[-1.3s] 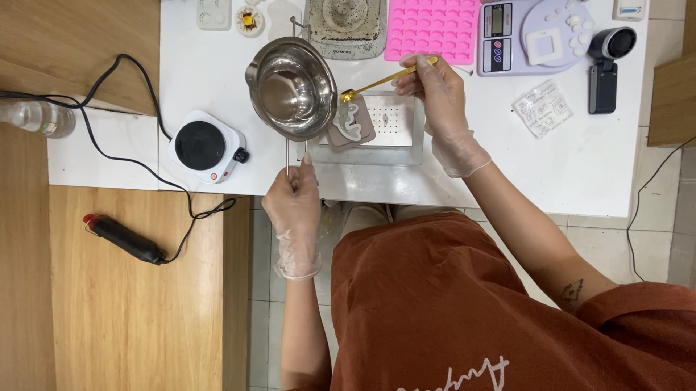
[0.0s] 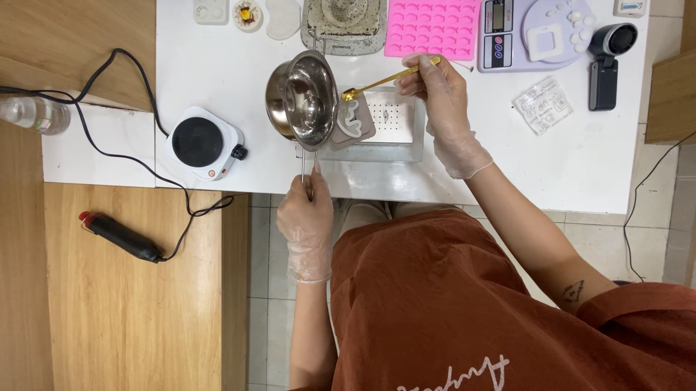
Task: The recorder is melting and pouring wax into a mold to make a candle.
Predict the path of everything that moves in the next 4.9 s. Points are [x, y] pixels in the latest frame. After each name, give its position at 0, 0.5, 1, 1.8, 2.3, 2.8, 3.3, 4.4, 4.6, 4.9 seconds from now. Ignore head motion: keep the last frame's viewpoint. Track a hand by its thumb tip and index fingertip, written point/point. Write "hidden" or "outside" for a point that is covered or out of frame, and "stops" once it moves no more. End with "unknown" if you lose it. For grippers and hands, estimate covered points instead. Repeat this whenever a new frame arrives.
long gold spoon: [390, 78] [392, 78] [391, 78] [392, 78] [391, 79] [390, 80] [389, 79] [390, 79] [386, 74] [363, 65]
left hand: [318, 170]/[317, 190] [318, 172]/[316, 185] [319, 171]/[316, 187] [319, 169]/[316, 187] [319, 169]/[316, 187] [319, 169]/[316, 187] [320, 168]/[317, 187] [321, 167]/[317, 182] [315, 166]/[314, 184] [305, 158]/[310, 182]
right hand: [425, 58]/[407, 67] [428, 58]/[409, 67] [427, 59]/[408, 67] [427, 58]/[408, 67] [426, 59]/[408, 68] [425, 60]/[406, 68] [424, 60]/[405, 69] [424, 60]/[405, 68] [421, 54]/[400, 64] [402, 40]/[379, 50]

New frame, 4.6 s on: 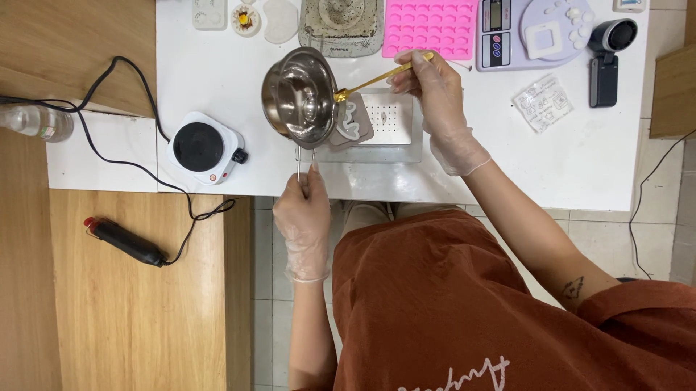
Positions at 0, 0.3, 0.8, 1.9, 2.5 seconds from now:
stainless steel melting pot: [299, 98] [291, 93] [280, 89] [256, 113] [206, 122]
long gold spoon: [384, 75] [360, 66] [345, 60] [286, 139] [228, 129]
left hand: [314, 168]/[314, 186] [304, 160]/[309, 184] [296, 154]/[306, 185] [295, 168]/[315, 185] [250, 153]/[268, 166]
right hand: [419, 54]/[398, 64] [398, 40]/[376, 51] [387, 38]/[364, 44] [326, 147]/[310, 134] [354, 195]/[340, 187]

